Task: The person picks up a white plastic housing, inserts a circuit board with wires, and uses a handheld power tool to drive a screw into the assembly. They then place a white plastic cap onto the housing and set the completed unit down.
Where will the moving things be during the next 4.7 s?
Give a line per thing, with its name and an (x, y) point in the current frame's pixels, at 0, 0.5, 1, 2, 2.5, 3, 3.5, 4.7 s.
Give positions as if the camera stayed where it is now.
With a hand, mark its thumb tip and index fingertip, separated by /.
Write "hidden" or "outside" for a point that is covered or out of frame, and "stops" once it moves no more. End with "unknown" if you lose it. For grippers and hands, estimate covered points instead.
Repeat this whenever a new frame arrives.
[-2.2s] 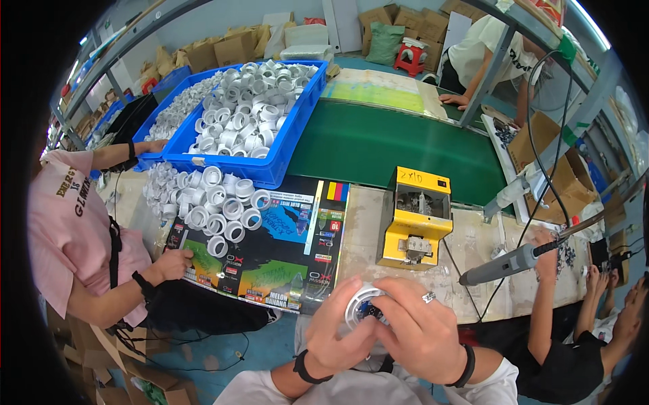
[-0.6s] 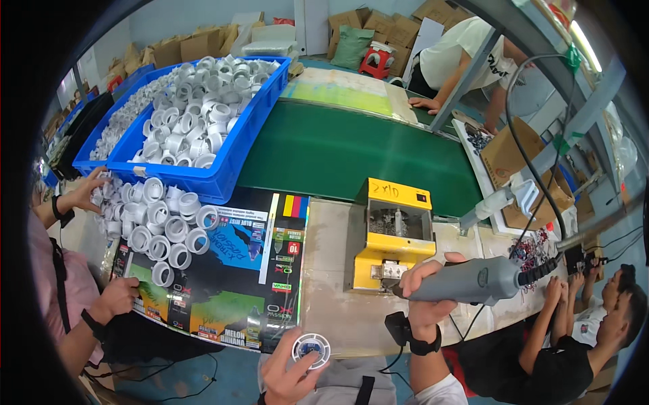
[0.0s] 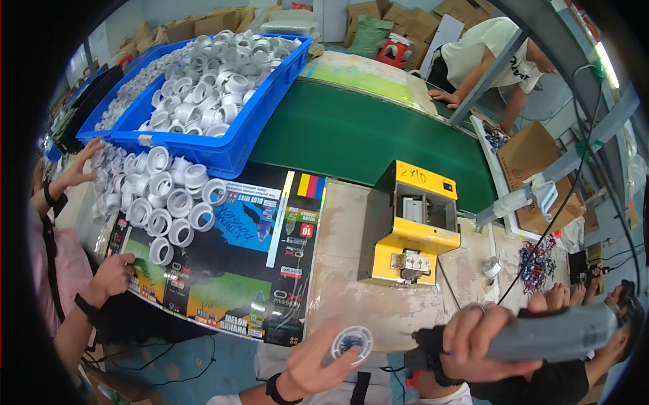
grey electric screwdriver: (527, 336) (491, 393) (473, 400) (542, 365) (491, 325) (474, 248) stops
white housing with circuit board: (352, 345) (366, 355) (361, 354) (344, 344) (327, 317) (202, 253) (205, 248) (205, 248)
white housing with circuit board: (492, 267) (492, 267) (492, 267) (492, 267) (492, 267) (488, 269) (421, 373) (339, 373)
left hand: (358, 356)/(355, 347) (369, 359)/(358, 341) (363, 357)/(354, 342) (360, 366)/(342, 354) (331, 336)/(314, 327) (229, 285)/(196, 263) (405, 397)/(421, 354) (353, 397)/(351, 351)
right hand: (541, 364)/(537, 296) outside/(523, 364) outside/(502, 367) (555, 387)/(563, 312) (487, 341)/(479, 294) (489, 275)/(499, 256) (433, 394)/(422, 387) (389, 373)/(378, 369)

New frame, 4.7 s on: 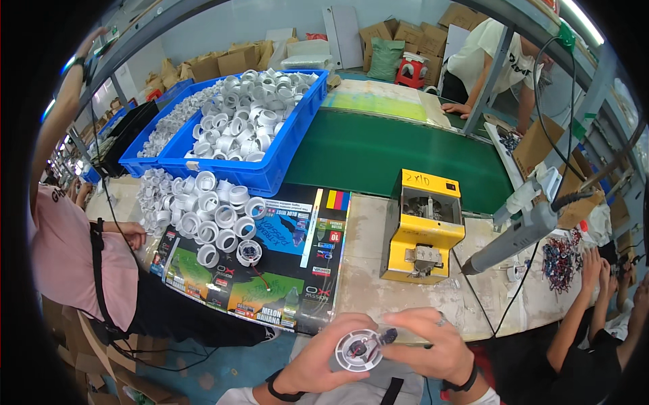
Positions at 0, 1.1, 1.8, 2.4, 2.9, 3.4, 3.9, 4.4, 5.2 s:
white housing with circuit board: (358, 350) (363, 359) (370, 364) (373, 376) (370, 366) (369, 361) (375, 356) (369, 354) outside
left hand: (369, 374)/(367, 325) (377, 373)/(374, 329) (373, 374)/(384, 332) (381, 380)/(396, 345) (386, 380)/(387, 341) (388, 374)/(379, 339) (387, 370)/(378, 356) (381, 369)/(375, 355) outside
right hand: (401, 348)/(388, 338) (381, 373)/(370, 358) (390, 385)/(369, 388) (408, 391)/(361, 403) (389, 372)/(378, 362) (380, 364)/(377, 350) (382, 369)/(382, 350) (377, 366)/(377, 348) outside

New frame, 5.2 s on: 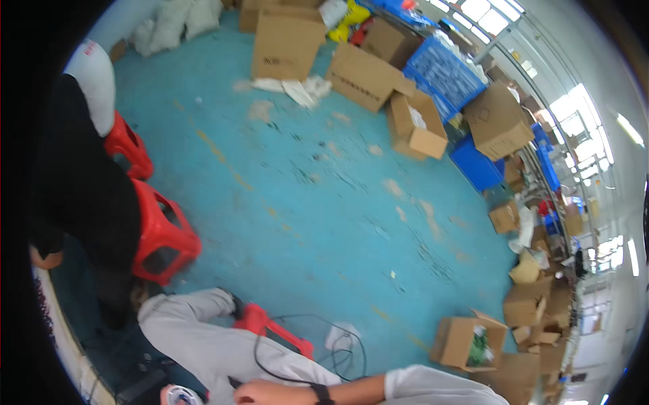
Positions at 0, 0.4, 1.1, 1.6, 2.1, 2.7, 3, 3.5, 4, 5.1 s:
white housing with circuit board: (182, 396) outside hidden hidden hidden hidden hidden outside hidden hidden
left hand: (209, 403)/(191, 398) outside outside outside unknown
right hand: (240, 403)/(241, 402) (205, 389)/(191, 383) unknown

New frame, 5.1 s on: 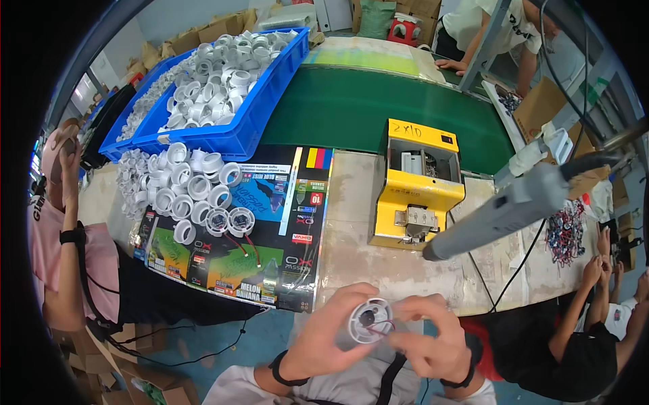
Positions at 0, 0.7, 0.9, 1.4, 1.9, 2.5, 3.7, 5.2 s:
grey electric screwdriver: (502, 215) (502, 215) (502, 215) (502, 215) (502, 215) (540, 257) (499, 217) (486, 296)
white housing with circuit board: (370, 321) (370, 326) (375, 328) (376, 329) (378, 325) (370, 315) (361, 299) (375, 311)
left hand: (373, 342)/(375, 297) (383, 351)/(381, 299) (389, 353)/(387, 300) (392, 351)/(388, 303) (388, 345)/(384, 319) (380, 340)/(368, 318) (372, 320)/(361, 301) (383, 335)/(375, 314)
right hand: (401, 345)/(383, 330) (394, 345)/(388, 328) (397, 343)/(381, 325) (377, 337)/(381, 319) (382, 339)/(387, 319) (518, 254)/(541, 238) (498, 246)/(468, 186) (499, 336)/(456, 277)

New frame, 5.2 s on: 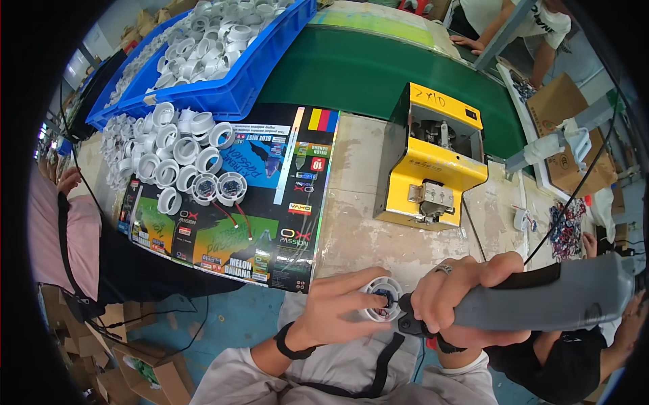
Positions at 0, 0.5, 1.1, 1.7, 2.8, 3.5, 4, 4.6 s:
grey electric screwdriver: (522, 302) (508, 192) stops
white housing with circuit board: (381, 299) (272, 221) (249, 207) (249, 207) (249, 207) (249, 207) hidden hidden
white housing with circuit board: (523, 220) (482, 273) (422, 329) (354, 283) (379, 308) (379, 315) (377, 312) (381, 315)
left hand: (386, 323)/(379, 300) (288, 237)/(273, 219) (400, 342)/(409, 295) (378, 323)/(362, 254) (390, 334)/(392, 285) (393, 339)/(389, 289) (392, 334)/(379, 313) (389, 336)/(382, 318)
right hand: (526, 344)/(485, 274) (503, 207)/(512, 190) (440, 341)/(431, 312) (357, 336)/(355, 328) (400, 329)/(392, 320) (384, 325)/(388, 306) (386, 328)/(390, 307) (409, 330)/(421, 309)

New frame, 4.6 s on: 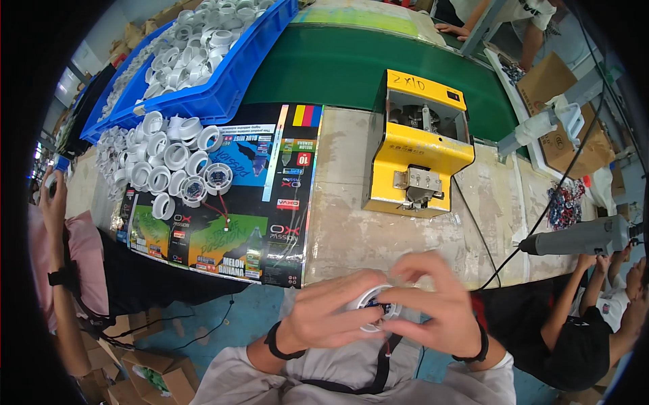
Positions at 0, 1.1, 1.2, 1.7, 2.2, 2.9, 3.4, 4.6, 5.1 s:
grey electric screwdriver: (575, 240) (529, 215) (552, 245) (507, 176) (507, 174) (532, 285) (515, 290) (565, 211) (565, 211)
white housing with circuit board: (375, 308) (341, 278) (348, 277) (352, 277) (356, 277) (362, 278) (358, 283) (218, 197) (218, 197)
white housing with circuit board: hidden hidden hidden hidden hidden hidden hidden (542, 270) (384, 297)
left hand: (383, 329)/(374, 310) (363, 309)/(347, 281) (364, 307)/(354, 283) unknown
right hand: (402, 322)/(412, 299) (529, 231)/(493, 163) (538, 258)/(513, 170) (508, 210)/(480, 142) (507, 211)/(475, 137) (539, 355)/(526, 242) (509, 345)/(474, 267) (530, 284)/(542, 254) (431, 333)/(431, 307)

